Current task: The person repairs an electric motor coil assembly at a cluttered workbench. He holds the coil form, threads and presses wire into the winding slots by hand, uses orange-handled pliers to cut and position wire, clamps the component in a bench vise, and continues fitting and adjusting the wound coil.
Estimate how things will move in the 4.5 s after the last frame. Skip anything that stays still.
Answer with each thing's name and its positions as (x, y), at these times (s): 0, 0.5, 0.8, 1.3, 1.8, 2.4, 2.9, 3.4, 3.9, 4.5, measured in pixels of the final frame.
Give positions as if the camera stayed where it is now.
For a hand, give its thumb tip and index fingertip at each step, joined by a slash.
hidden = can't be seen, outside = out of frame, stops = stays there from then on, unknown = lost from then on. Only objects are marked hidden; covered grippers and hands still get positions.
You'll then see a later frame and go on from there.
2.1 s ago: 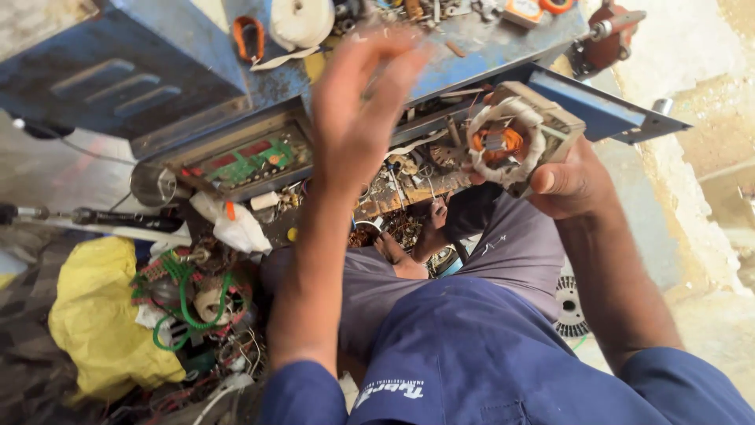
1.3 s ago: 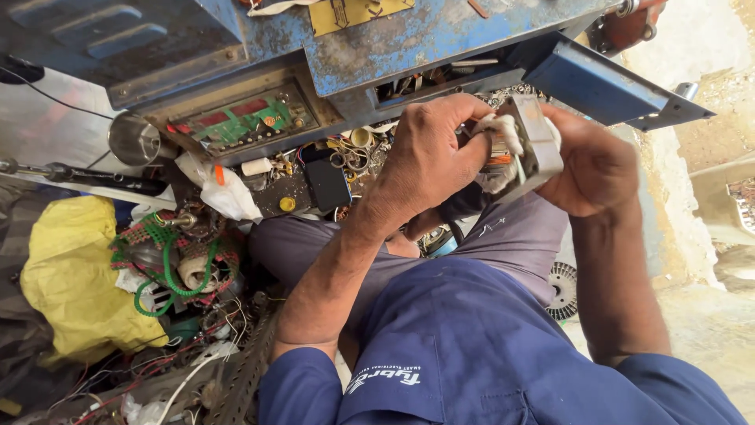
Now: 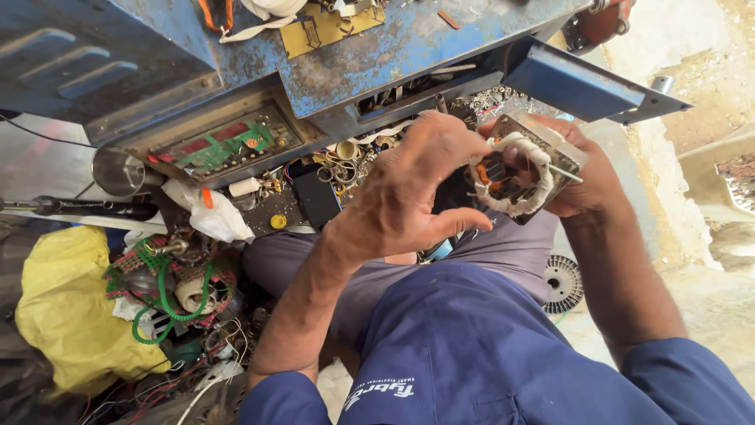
motor stator with white-wrapped coils: (525, 169) (515, 161) (517, 158) (510, 152) (523, 150) (511, 168) (509, 184) (490, 185) (521, 193) (518, 184)
left hand: (493, 232)/(486, 145) (467, 151)/(460, 144) (422, 143)/(413, 108) (509, 196)/(483, 164) (474, 253)/(468, 233) (443, 188)/(470, 171) (441, 186)/(466, 179) (444, 205)/(452, 183) (369, 188)/(347, 152) (491, 160)/(492, 145)
right hand: (521, 168)/(493, 128) (512, 144)/(495, 125) (523, 131)/(497, 114) (507, 135)/(491, 120) (523, 135)/(502, 104) (507, 153)/(490, 128) (503, 166)/(479, 155) (490, 164)/(469, 150) (531, 174)/(508, 155) (515, 175)/(506, 150)

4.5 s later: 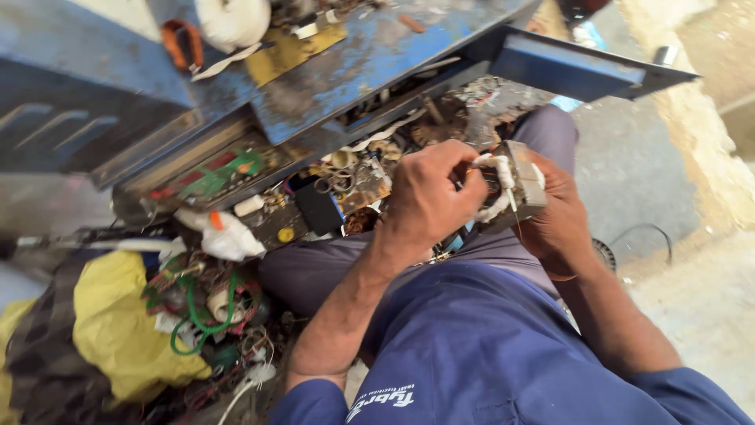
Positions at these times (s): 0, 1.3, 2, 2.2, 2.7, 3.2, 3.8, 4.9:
motor stator with white-wrapped coils: (510, 185) (371, 42) (379, 26) stops
small olive insulation strip: hidden hidden hidden hidden hidden hidden (275, 59) (388, 149)
left hand: (474, 168)/(475, 152) (366, 31)/(341, 22) (258, 68)/(259, 47) (283, 64)/(267, 40) (286, 38)/(280, 25) (283, 35)/(272, 32) (267, 64)/(264, 58) (379, 160)/(369, 147)
right hand: (503, 178)/(493, 152) (393, 110)/(391, 16) outside outside outside outside (445, 129)/(433, 97) (387, 165)/(383, 139)

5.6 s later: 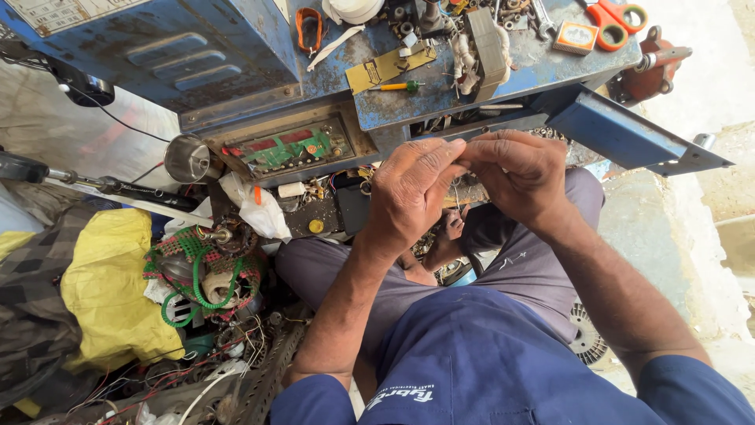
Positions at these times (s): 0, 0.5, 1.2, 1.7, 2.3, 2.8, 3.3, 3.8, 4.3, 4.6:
motor stator with white-wrapped coils: (483, 53) (483, 53) (492, 71) (502, 66) (510, 33) (510, 33) (510, 33) (500, 45) (511, 45) (507, 46)
small olive insulation strip: (461, 155) (482, 149) (518, 193) (500, 186) (504, 163) (502, 142) (534, 97) hidden hidden hidden
left hand: (463, 169)/(458, 142) (478, 154)/(475, 142) (481, 112)/(508, 7) (469, 46)/(547, 14) (509, 160)/(512, 141) (504, 141)/(498, 135) (497, 98)/(460, 72) (496, 55)/(492, 22) (507, 53)/(508, 18) (499, 58)/(503, 22)
right hand: (464, 155)/(464, 148) (494, 154)/(497, 143) (521, 202)/(518, 185) (507, 196)/(503, 179) (509, 170)/(509, 157) (506, 156)/(513, 136) (543, 115)/(549, 88) (501, 137)/(494, 72) (497, 142)/(499, 76) (490, 149)/(496, 81)

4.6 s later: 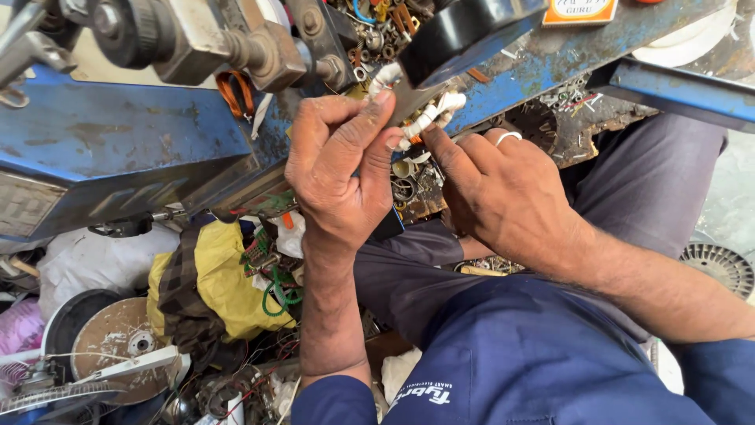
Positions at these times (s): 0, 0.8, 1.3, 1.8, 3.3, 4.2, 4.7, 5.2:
motor stator with white-wrapped coils: (415, 100) (408, 103) (409, 102) (411, 101) (415, 106) (416, 113) (414, 127) (414, 106)
left hand: (404, 127)/(387, 93) (401, 134)/(382, 100) (402, 135)/(385, 100) (402, 136)/(385, 102) (404, 137)/(388, 104) (410, 153)/(389, 125) (403, 149)/(385, 121) (404, 145)/(388, 120)
right hand: (450, 193)/(432, 122) (455, 156)/(434, 140) (458, 183)/(443, 144) (451, 186)/(437, 145) (453, 154)/(429, 134) (437, 144)/(432, 131) (444, 169)/(423, 135) (437, 156)/(439, 128)

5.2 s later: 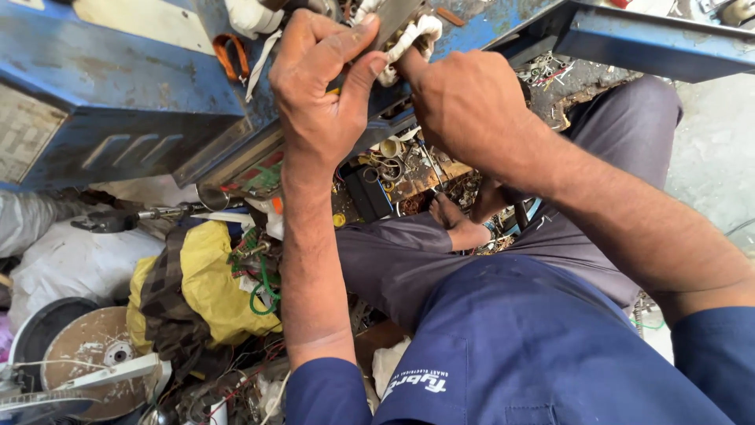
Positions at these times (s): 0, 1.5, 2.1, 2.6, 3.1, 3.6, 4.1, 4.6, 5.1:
motor stator with white-wrapped coils: (398, 26) (391, 30) (388, 32) (375, 58) (386, 68) (394, 49) (402, 54) (397, 59) (398, 59)
left hand: (388, 52)/(372, 21) (376, 63)/(364, 33) (372, 51)/(360, 27) (359, 81)/(333, 84) (400, 105)/(353, 78) (387, 101)/(382, 61) (383, 76)/(391, 55) (372, 73)/(387, 47) (381, 64)/(391, 45)
right hand: (423, 97)/(422, 66) (414, 83)/(414, 68) (393, 86)/(387, 64) (416, 70)/(434, 18) (412, 45)/(367, 29) (434, 60)/(429, 39) (457, 65)/(432, 50) (450, 64)/(416, 52) (450, 56)/(415, 50)

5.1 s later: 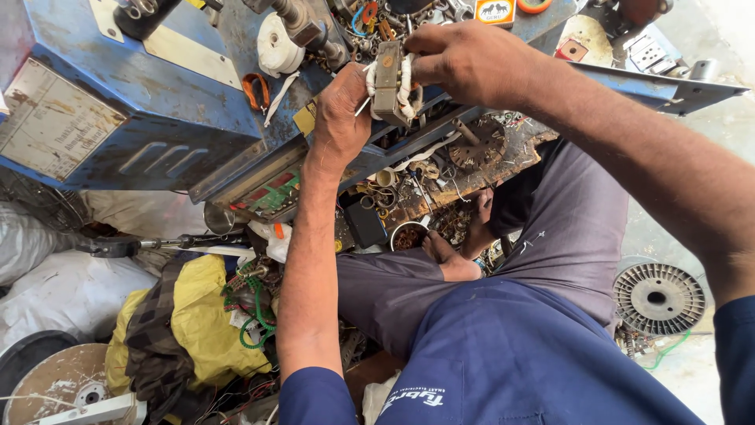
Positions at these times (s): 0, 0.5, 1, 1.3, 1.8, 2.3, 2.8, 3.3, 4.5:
motor stator with white-wrapped coils: (390, 84) (391, 80) (390, 80) (391, 79) (387, 82) (391, 79) (385, 76) (394, 79) (566, 208)
left hand: (377, 88)/(385, 71) (381, 88)/(388, 69) (381, 87)/(384, 67) (378, 86)/(382, 70) (382, 89)/(384, 75) (382, 82)/(388, 62) (392, 126)/(351, 64) (417, 116)/(387, 36) (521, 197)/(518, 181)
right hand: (431, 82)/(404, 77) (424, 96)/(408, 78) (420, 94)/(406, 79) (414, 91)/(399, 65) (417, 99)/(408, 74) (419, 96)/(412, 77) (411, 96)/(412, 79) (419, 86)/(421, 62) (570, 201)/(550, 156)

